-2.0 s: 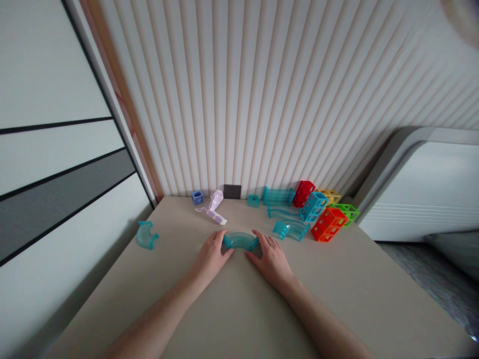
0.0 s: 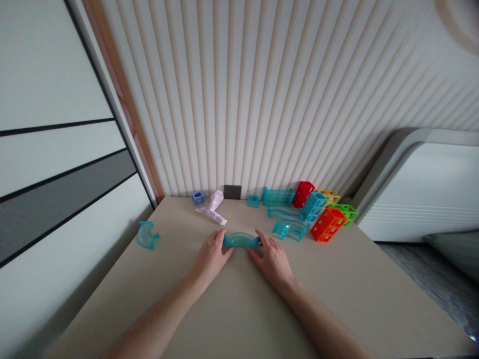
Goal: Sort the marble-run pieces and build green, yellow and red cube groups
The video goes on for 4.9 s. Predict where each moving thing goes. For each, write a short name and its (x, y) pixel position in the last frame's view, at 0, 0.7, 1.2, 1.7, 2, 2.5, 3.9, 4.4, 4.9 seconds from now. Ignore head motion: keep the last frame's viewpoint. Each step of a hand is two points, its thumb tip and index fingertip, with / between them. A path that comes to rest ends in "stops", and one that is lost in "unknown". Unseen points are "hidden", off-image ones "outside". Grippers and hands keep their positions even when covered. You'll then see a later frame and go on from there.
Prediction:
teal curved track piece: (146, 236) (146, 236) (146, 236) (144, 229) (143, 226) (156, 224) (241, 238) stops
left hand: (228, 246)/(228, 231) (228, 247)/(228, 230) (230, 246)/(226, 227) (161, 220)/(151, 218) (162, 229)/(152, 230) (163, 230)/(160, 231) (233, 255)/(234, 254) (233, 246)/(230, 223) (232, 243)/(231, 228)

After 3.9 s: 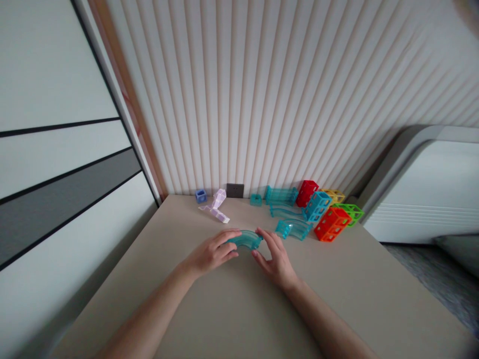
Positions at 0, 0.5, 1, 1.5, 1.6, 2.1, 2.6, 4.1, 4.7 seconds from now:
teal curved track piece: (245, 241) (244, 240) (243, 240) (243, 239) (243, 239) (244, 240) (244, 240) (297, 250) (301, 247)
teal curved track piece: (244, 236) (246, 233) (244, 234) (244, 233) (244, 233) (244, 234) (244, 234) (299, 245) (303, 242)
left hand: (235, 253)/(236, 252) (235, 244)/(232, 222) (234, 241)/(233, 226) (234, 242)/(232, 225) (234, 242)/(232, 225) (234, 242)/(232, 226) (231, 248)/(228, 222) (281, 256)/(276, 239) (291, 250)/(279, 246)
right hand: (255, 249)/(256, 228) (257, 239)/(258, 230) (254, 241)/(256, 231) (254, 244)/(259, 227) (254, 243)/(260, 226) (255, 243)/(262, 223) (252, 249)/(263, 223) (307, 260)/(317, 238) (310, 253)/(312, 246)

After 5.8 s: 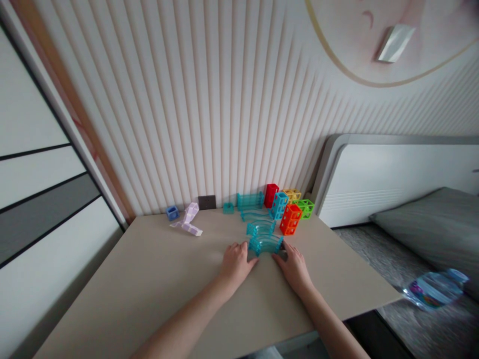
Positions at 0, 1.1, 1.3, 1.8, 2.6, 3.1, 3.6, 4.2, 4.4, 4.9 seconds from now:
dark blue cube block: (172, 212) (173, 214) (172, 216) (246, 268) (300, 245) (296, 246) (301, 246) (296, 245) stops
lilac and white snake puzzle: (188, 220) (188, 220) (188, 220) (188, 220) (188, 220) (188, 220) (188, 220) (188, 220) (189, 221) (199, 225)
left hand: (254, 257)/(247, 251) (168, 218)/(172, 214) (171, 215)/(172, 216) (240, 269)/(248, 265) (220, 216)/(228, 204) (222, 219)/(229, 206) (216, 225)/(224, 213) (183, 228)/(185, 214) (180, 228)/(184, 216) (186, 232)/(191, 227)
right hand: (275, 254)/(278, 242) (272, 272)/(262, 265) (271, 272)/(261, 265) (256, 284)/(252, 263) (303, 249)/(299, 233) (300, 251)/(295, 238) (305, 245)/(300, 240) (304, 251)/(304, 237) (308, 258)/(305, 247) (216, 246)/(217, 231)

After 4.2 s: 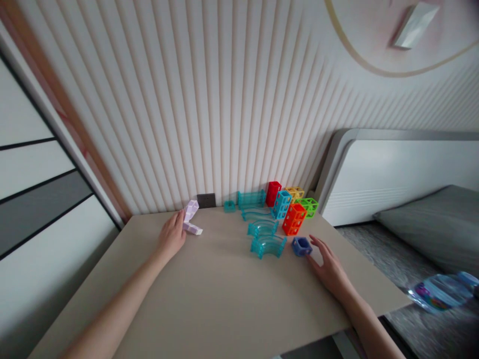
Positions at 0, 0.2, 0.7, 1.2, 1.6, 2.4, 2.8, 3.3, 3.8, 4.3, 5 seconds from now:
lilac and white snake puzzle: (190, 218) (188, 220) (198, 225) (205, 233) (204, 237) (178, 245) (179, 245) (185, 242) (190, 243) (190, 246) (191, 249)
left hand: (182, 228)/(184, 213) (178, 227)/(182, 215) (184, 232)/(190, 227) (202, 249)/(194, 233) (200, 247)/(202, 240) (161, 231)/(164, 226) (156, 231)/(158, 224) (154, 234)/(156, 225) (171, 236)/(169, 231) (168, 240)/(168, 232) (169, 237)/(168, 235)
right hand: (308, 253)/(308, 238) (314, 262)/(311, 250) (217, 249)/(217, 232) (209, 239)/(208, 243) (208, 242)/(209, 245) (194, 268)/(192, 271) (198, 267)/(196, 255) (204, 257)/(206, 259) (196, 265)/(203, 242) (202, 260)/(195, 239) (206, 258)/(193, 243)

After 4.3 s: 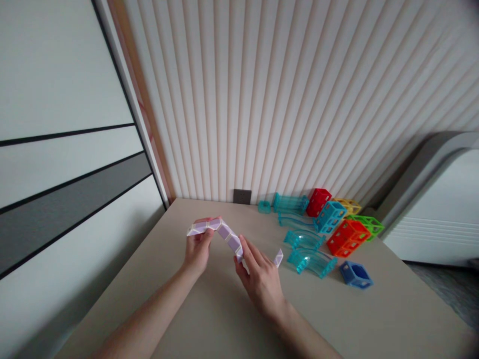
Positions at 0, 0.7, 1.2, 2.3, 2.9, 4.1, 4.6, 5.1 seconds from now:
lilac and white snake puzzle: (233, 241) (234, 245) (235, 246) (247, 251) (238, 259) (245, 247) stops
left hand: (211, 229)/(210, 221) (213, 227)/(210, 224) (215, 227)/(215, 223) (210, 243)/(217, 228) (233, 251)/(241, 240) (224, 249)/(234, 240) (236, 245)/(238, 240) (236, 242)/(238, 244)
right hand: (241, 258)/(237, 235) (245, 257)/(234, 239) (245, 255)/(237, 238) (256, 241)/(252, 268) (242, 252)/(236, 271) (245, 246)/(236, 261) (242, 247)/(238, 261) (241, 252)/(241, 268)

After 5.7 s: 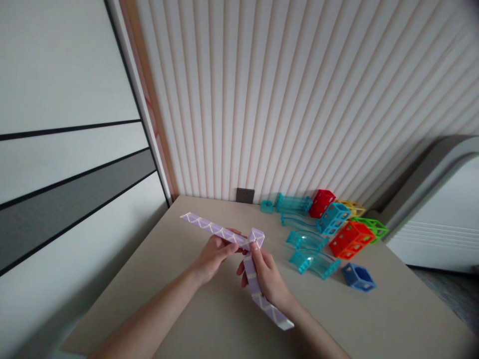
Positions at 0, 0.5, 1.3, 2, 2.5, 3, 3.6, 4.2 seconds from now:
lilac and white snake puzzle: (251, 244) (249, 245) (249, 244) (250, 251) (249, 252) (248, 255) (239, 259) (238, 251)
left hand: (239, 244)/(240, 237) (242, 244)/(240, 247) (242, 244)/(237, 249) (243, 254)/(241, 249) (242, 253)/(239, 251) (243, 250)/(236, 255) (238, 245)/(231, 254) (235, 238)/(235, 246)
right hand: (253, 240)/(239, 254) (245, 249)/(239, 257) (247, 249)/(243, 253) (252, 244)/(253, 260) (248, 246)/(249, 259) (247, 250)/(250, 259) (246, 265)/(238, 256) (246, 266)/(235, 257)

